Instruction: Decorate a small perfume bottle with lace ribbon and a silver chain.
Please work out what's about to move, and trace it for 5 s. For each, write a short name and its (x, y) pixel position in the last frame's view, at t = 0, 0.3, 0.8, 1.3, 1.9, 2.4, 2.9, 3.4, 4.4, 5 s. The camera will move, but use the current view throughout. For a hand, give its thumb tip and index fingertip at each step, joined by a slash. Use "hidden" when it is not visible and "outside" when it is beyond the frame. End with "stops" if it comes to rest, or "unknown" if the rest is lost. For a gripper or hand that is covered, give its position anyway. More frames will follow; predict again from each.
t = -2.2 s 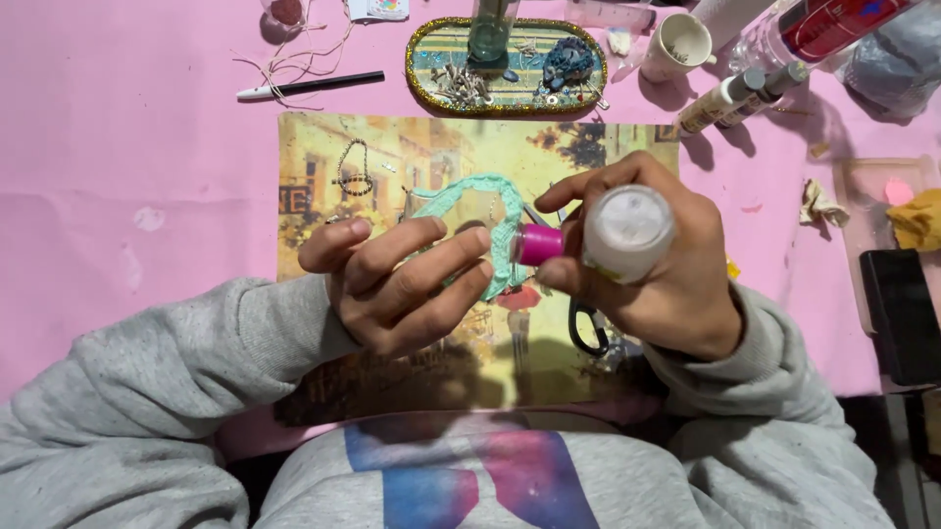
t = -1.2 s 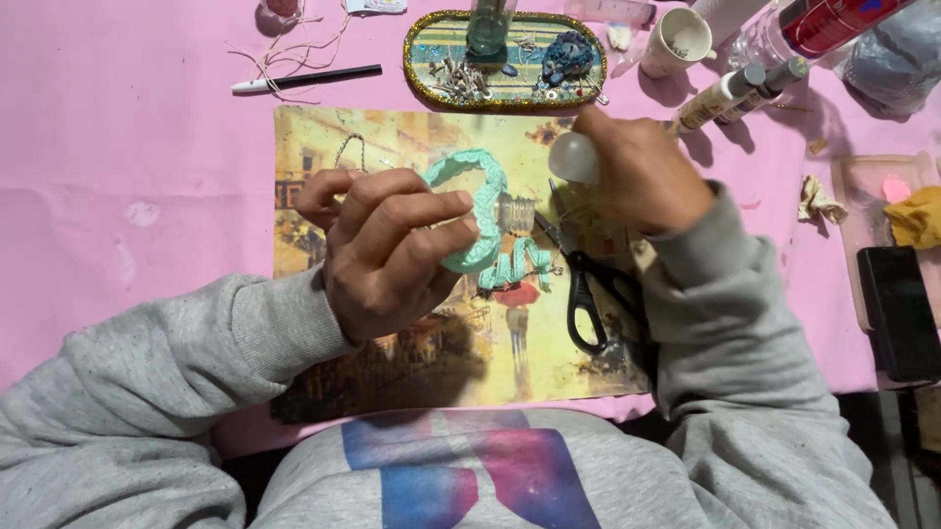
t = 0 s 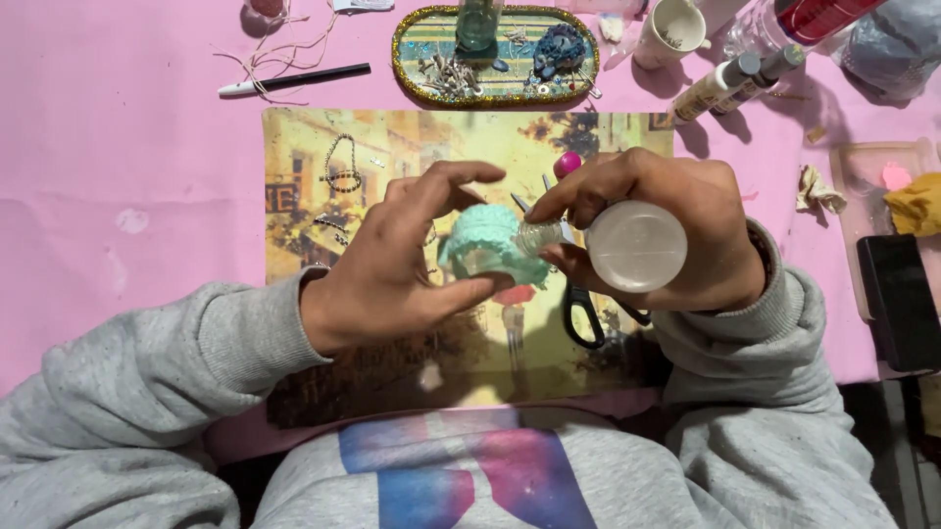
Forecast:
small glass perfume bottle wrapped in mint lace: (493, 245) (486, 246) (483, 269) (490, 283) stops
translucent glue bottle with white nozzle: (635, 247) (807, 181) (776, 217) (750, 228) (740, 240) (731, 239) (731, 220) (723, 220) (728, 223) (735, 249)
left hand: (502, 297)/(497, 178) (500, 289)/(485, 225) (505, 306)/(468, 256) (508, 314)/(472, 276) (510, 306)/(483, 274) stops
right hand: (555, 250)/(584, 198) (841, 255)/(745, 161) (825, 311)/(765, 179) (750, 273)/(737, 193) (733, 304)/(751, 165) (733, 321)/(742, 159) (718, 291)/(727, 164) (689, 287)/(709, 174) (701, 305)/(692, 196) (688, 285)/(704, 202)

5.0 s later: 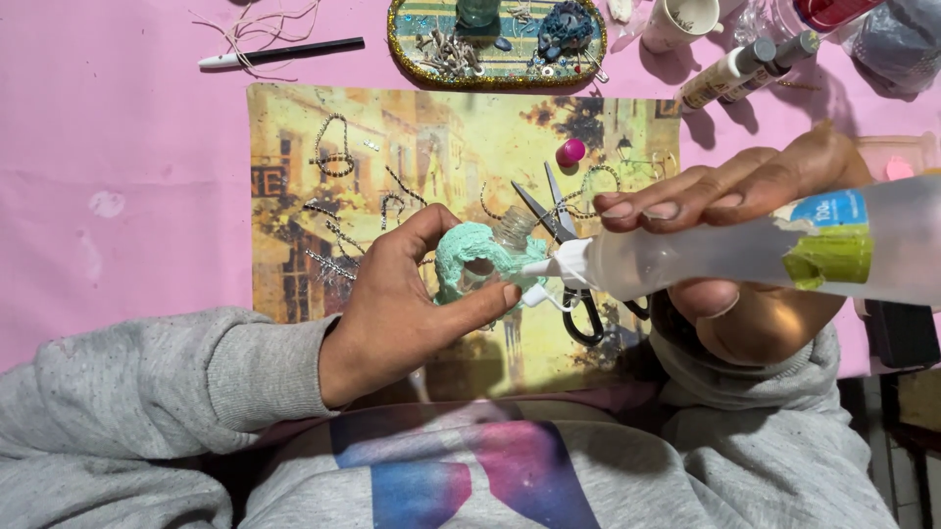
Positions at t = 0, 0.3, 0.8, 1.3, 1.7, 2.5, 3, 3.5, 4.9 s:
translucent glue bottle with white nozzle: (765, 247) (758, 217) (758, 247) (766, 228) (766, 227) (757, 270) (758, 248) (759, 248) (745, 263)
right hand: (711, 284)/(732, 195) (710, 275)/(726, 180) (700, 301)/(726, 178) (754, 293)/(782, 152) (727, 291)/(734, 192) (712, 350)/(736, 192) (707, 320)/(726, 199) (695, 318)/(730, 181) (668, 324)/(710, 193)

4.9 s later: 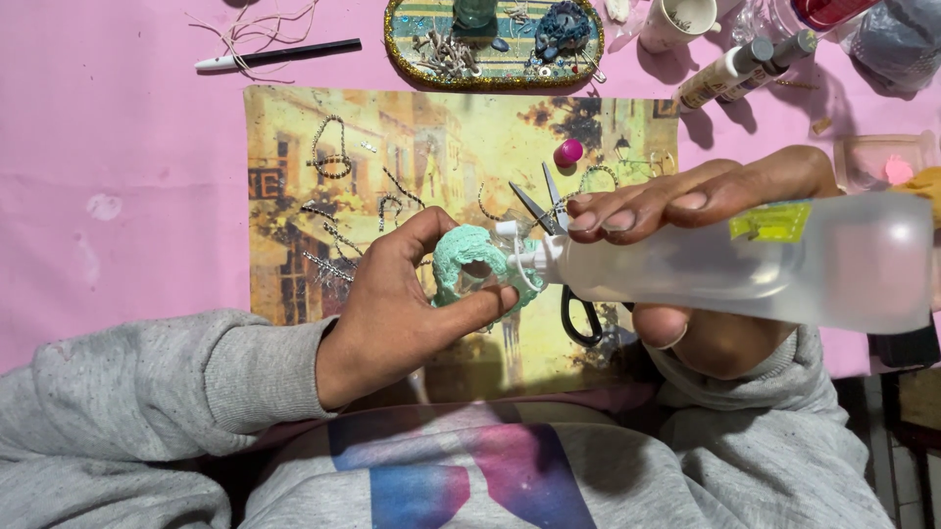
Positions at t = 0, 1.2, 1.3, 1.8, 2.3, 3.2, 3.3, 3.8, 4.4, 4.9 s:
translucent glue bottle with white nozzle: (743, 264) (743, 277) (733, 280) (762, 262) (793, 220) (782, 221) (781, 224) (783, 223) (784, 190) (789, 215)
right hand: (665, 326)/(708, 194) (652, 333)/(680, 224) (653, 335)/(682, 217) (681, 319)/(722, 195) (737, 296)/(764, 165) (707, 295)/(725, 167) (714, 299)/(735, 168) (711, 298)/(733, 167) (714, 258)/(729, 144) (716, 290)/(749, 165)

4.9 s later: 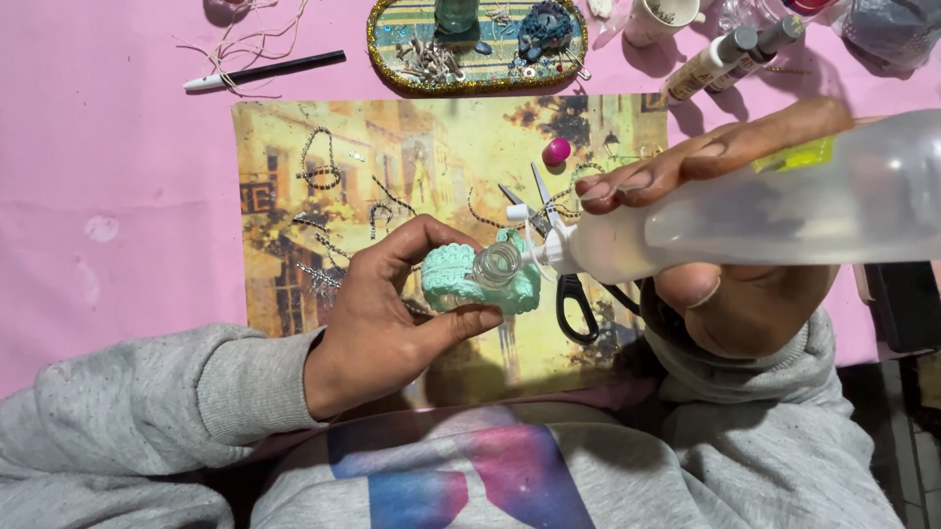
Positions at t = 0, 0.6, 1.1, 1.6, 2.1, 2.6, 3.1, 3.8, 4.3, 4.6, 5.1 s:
translucent glue bottle with white nozzle: (757, 209) (746, 240) (748, 237) (776, 187) (765, 219) (750, 200) (742, 253) (722, 266) (717, 262) (718, 260) (718, 247)
left hand: (496, 319)/(477, 266) (495, 314)/(473, 266) (500, 314)/(473, 274) (481, 325)/(491, 266) (478, 326)/(496, 271) (489, 322)/(497, 270) (449, 302)/(476, 271) (466, 305)/(478, 280) (445, 308)/(473, 279) (441, 309)/(470, 275) (454, 304)/(471, 273)
right hand: (689, 285)/(719, 161) (681, 314)/(704, 186) (679, 326)/(705, 189) (793, 273)/(760, 144) (726, 302)/(733, 160) (702, 296)/(709, 156) (734, 328)/(724, 183) (678, 358)/(691, 213) (657, 354)/(674, 211) (654, 345)/(660, 208) (659, 320)/(679, 196)

